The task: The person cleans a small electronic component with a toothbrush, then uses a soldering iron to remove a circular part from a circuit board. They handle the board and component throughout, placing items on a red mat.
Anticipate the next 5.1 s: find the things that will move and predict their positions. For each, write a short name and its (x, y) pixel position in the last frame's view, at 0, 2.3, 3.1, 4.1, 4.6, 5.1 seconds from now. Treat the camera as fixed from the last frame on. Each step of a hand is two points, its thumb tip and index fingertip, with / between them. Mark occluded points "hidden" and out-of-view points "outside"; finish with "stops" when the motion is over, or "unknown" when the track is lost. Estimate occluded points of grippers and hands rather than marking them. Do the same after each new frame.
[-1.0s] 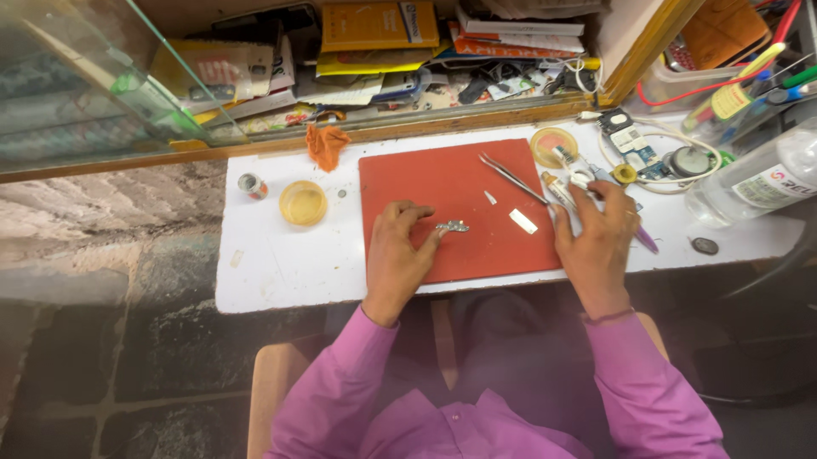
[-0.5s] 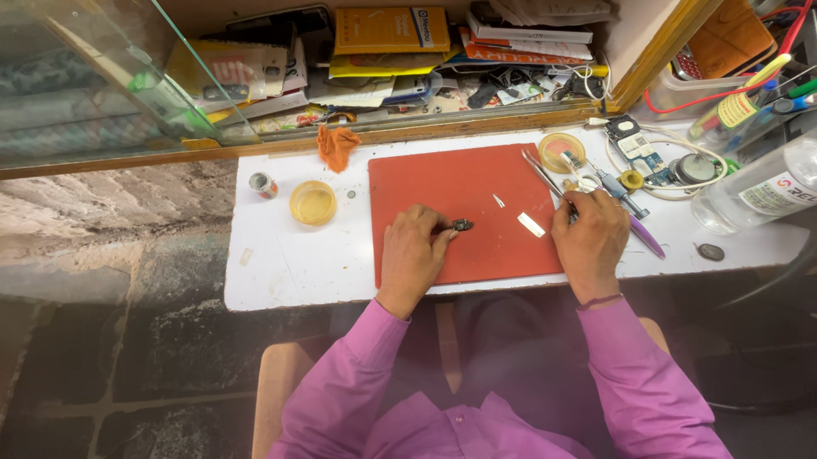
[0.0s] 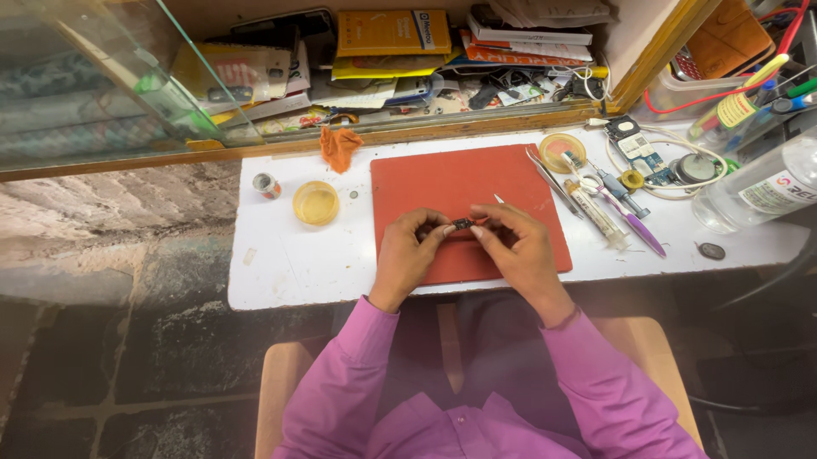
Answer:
small electronic component: (462, 224) (468, 228) (559, 197) outside hidden hidden
left hand: (449, 228)/(446, 225) (454, 234)/(456, 224) (451, 223)/(451, 210) (459, 220)/(459, 210) (457, 224)/(458, 216) (456, 225)/(444, 243)
right hand: (478, 230)/(476, 211) (477, 237)/(478, 218) (574, 210)/(582, 194) outside outside (547, 378)/(551, 360)

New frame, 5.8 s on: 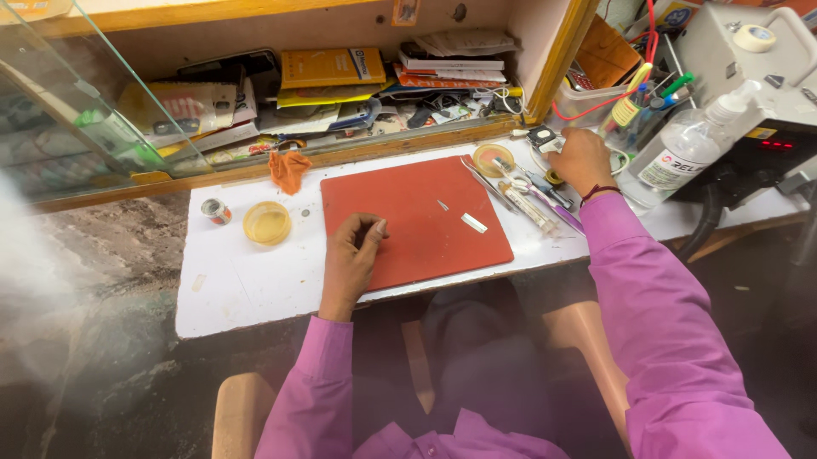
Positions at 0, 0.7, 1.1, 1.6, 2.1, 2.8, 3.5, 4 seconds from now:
phone circuit board with speaker: (549, 144) (588, 124) (448, 252) (387, 246) (384, 244) (399, 235) stops
left hand: (383, 224)/(384, 227) (381, 225)/(383, 227) (384, 229)/(389, 227) (365, 222)/(371, 220) (366, 220)/(374, 217) (383, 208)/(389, 199) stops
right hand: (548, 153)/(562, 131) (593, 127)/(603, 106) (455, 249)/(449, 233) (474, 247)/(475, 232) (503, 273)/(500, 262) (438, 233)/(437, 209) (413, 222)/(414, 195) (509, 229)/(510, 216)

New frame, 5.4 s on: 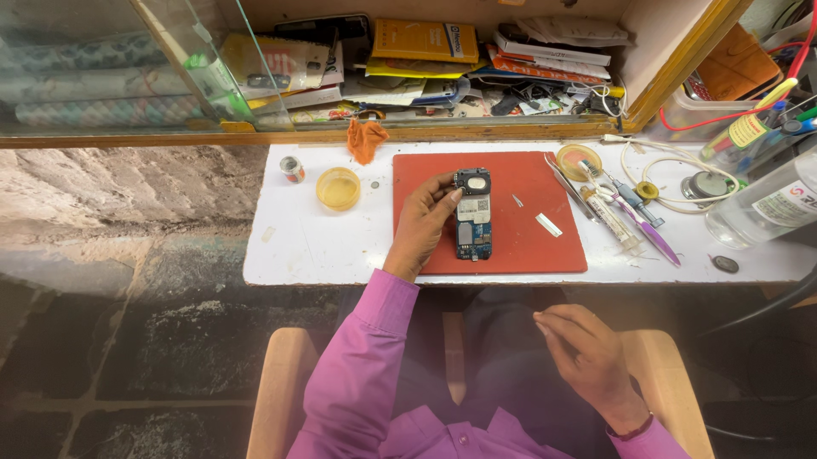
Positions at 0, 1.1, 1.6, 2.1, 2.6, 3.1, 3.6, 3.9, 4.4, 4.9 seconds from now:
right hand: (542, 327)/(539, 315) (663, 285)/(666, 270) (507, 226)/(514, 197) (480, 206)/(496, 172) (479, 208)/(496, 175) (478, 213)/(496, 179) (488, 207)/(496, 179) (494, 205)/(500, 177) (503, 202)/(502, 178) (555, 218)/(557, 208)

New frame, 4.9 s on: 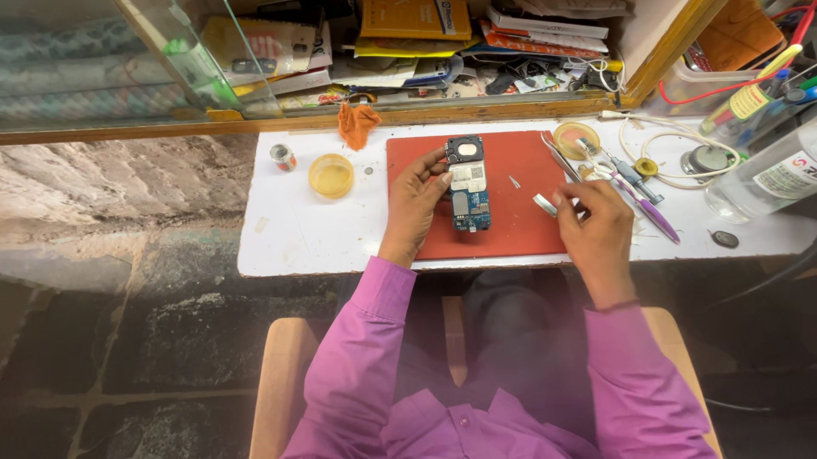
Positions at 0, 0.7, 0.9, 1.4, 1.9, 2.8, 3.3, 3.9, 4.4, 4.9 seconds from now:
right hand: (554, 199)/(556, 188) (595, 195)/(606, 190) (540, 189)/(544, 184) (538, 175)/(543, 173) (590, 159)/(594, 158) (545, 179)/(543, 166) (476, 197)/(480, 165) (461, 193)/(483, 146) (457, 198)/(479, 146) (454, 202)/(483, 145)

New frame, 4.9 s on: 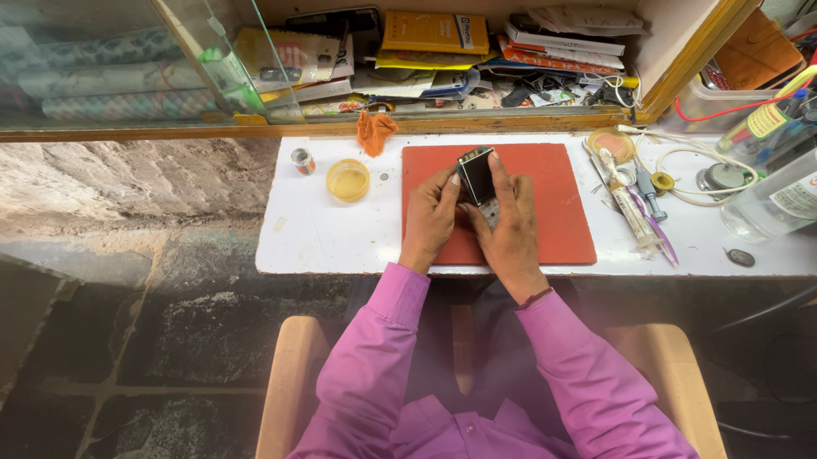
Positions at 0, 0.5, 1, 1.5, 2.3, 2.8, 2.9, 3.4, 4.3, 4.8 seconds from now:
left hand: (457, 176)/(470, 164) (462, 176)/(468, 167) (471, 184)/(460, 146) (480, 191)/(465, 150) (478, 190)/(462, 154) (479, 194)/(473, 150) (480, 199)/(469, 144) (483, 197)/(462, 141) (485, 196)/(467, 144) (486, 207)/(470, 146)
right hand: (466, 208)/(497, 153) (484, 196)/(496, 156) (488, 199)/(490, 160) (485, 200)/(483, 164) (493, 194)/(487, 164) (500, 180)/(481, 188) (499, 181)/(481, 188) (486, 186)/(473, 200) (493, 190)/(496, 180) (483, 187)/(482, 161)

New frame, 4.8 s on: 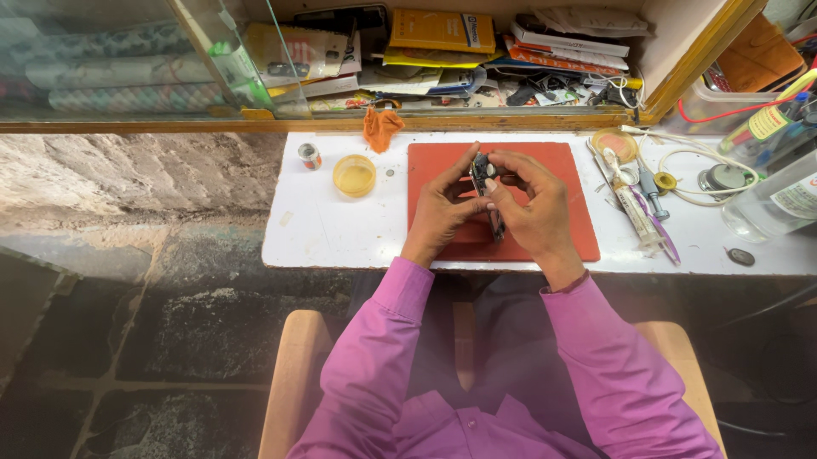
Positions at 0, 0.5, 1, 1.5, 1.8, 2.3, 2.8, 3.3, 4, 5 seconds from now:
phone circuit board with speaker: (488, 194) (487, 182) (484, 182) (483, 180) (483, 181) (493, 188) (493, 190) (487, 190) (491, 199) (492, 215)
left hand: (493, 204)/(477, 143) (494, 197)/(477, 140) (494, 192)/(477, 144) (495, 191)/(479, 150) (495, 193)/(478, 148) (501, 205)/(487, 144) (501, 206)/(486, 142) (490, 188)/(473, 138) (484, 189)/(479, 150) (481, 197)/(484, 167)
right hand: (491, 184)/(490, 158) (491, 187)/(494, 168) (493, 189)/(496, 176) (496, 189)/(500, 174) (495, 189)/(498, 177) (490, 192)/(496, 147) (505, 183)/(509, 141) (504, 183)/(503, 149) (493, 206)/(501, 180) (616, 228)/(633, 207)

